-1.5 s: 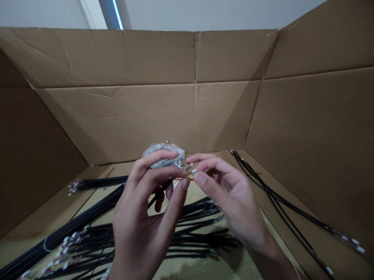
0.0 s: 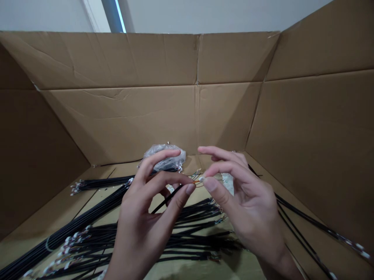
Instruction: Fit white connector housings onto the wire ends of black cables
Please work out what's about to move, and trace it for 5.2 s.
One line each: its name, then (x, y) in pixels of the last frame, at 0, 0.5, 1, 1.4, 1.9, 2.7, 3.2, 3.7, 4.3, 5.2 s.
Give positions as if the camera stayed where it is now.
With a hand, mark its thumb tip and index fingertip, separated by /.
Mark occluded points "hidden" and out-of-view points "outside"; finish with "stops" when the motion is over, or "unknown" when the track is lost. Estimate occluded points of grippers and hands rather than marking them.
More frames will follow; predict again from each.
black cable with colored wire ends: (168, 198) (166, 200) (166, 201) (165, 200) (167, 199) (169, 203) (178, 195) (181, 192) (177, 190) (163, 182)
white connector housing: (202, 179) (196, 185) (201, 184) (195, 185) (194, 185) (205, 181) (208, 173) (209, 179) (196, 184) (182, 170)
left hand: (186, 181)/(192, 187) (186, 185)/(192, 189) (185, 186)/(190, 190) (185, 186)/(188, 190) (185, 186)/(189, 190) (188, 183)/(191, 191) (176, 181)/(185, 180) (186, 187)/(195, 187) (182, 183)/(186, 196) (180, 172)/(185, 173)
right hand: (205, 179)/(201, 181) (201, 183)/(199, 186) (204, 183)/(203, 186) (199, 183)/(199, 187) (198, 184)/(198, 189) (207, 180)/(206, 185) (211, 174)/(209, 179) (210, 178)/(209, 183) (204, 182)/(199, 177) (197, 182)/(196, 183)

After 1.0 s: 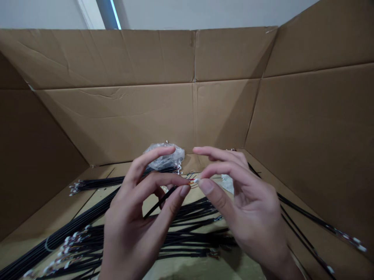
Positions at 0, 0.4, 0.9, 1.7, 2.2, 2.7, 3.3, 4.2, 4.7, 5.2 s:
black cable with colored wire ends: (163, 199) (162, 198) (164, 197) (166, 201) (175, 193) (178, 190) (174, 188) (159, 180) stops
white connector housing: (198, 181) (192, 182) (191, 183) (202, 179) (205, 170) (206, 176) (194, 182) (179, 168) (179, 167) (189, 169)
left hand: (182, 184)/(187, 188) (182, 184)/(186, 187) (183, 184)/(187, 188) (185, 180)/(188, 188) (173, 178)/(182, 178) (183, 185)/(192, 184) (179, 181)/(183, 194) (176, 169)/(182, 171) (174, 171)/(180, 173) (180, 177)/(177, 176)
right hand: (201, 180)/(200, 183) (196, 180)/(196, 185) (195, 182)/(195, 186) (204, 178)/(203, 182) (208, 171)/(206, 176) (207, 175)/(206, 180) (201, 179)/(196, 174) (194, 179)/(193, 181) (194, 179)/(193, 182) (199, 194)/(194, 198)

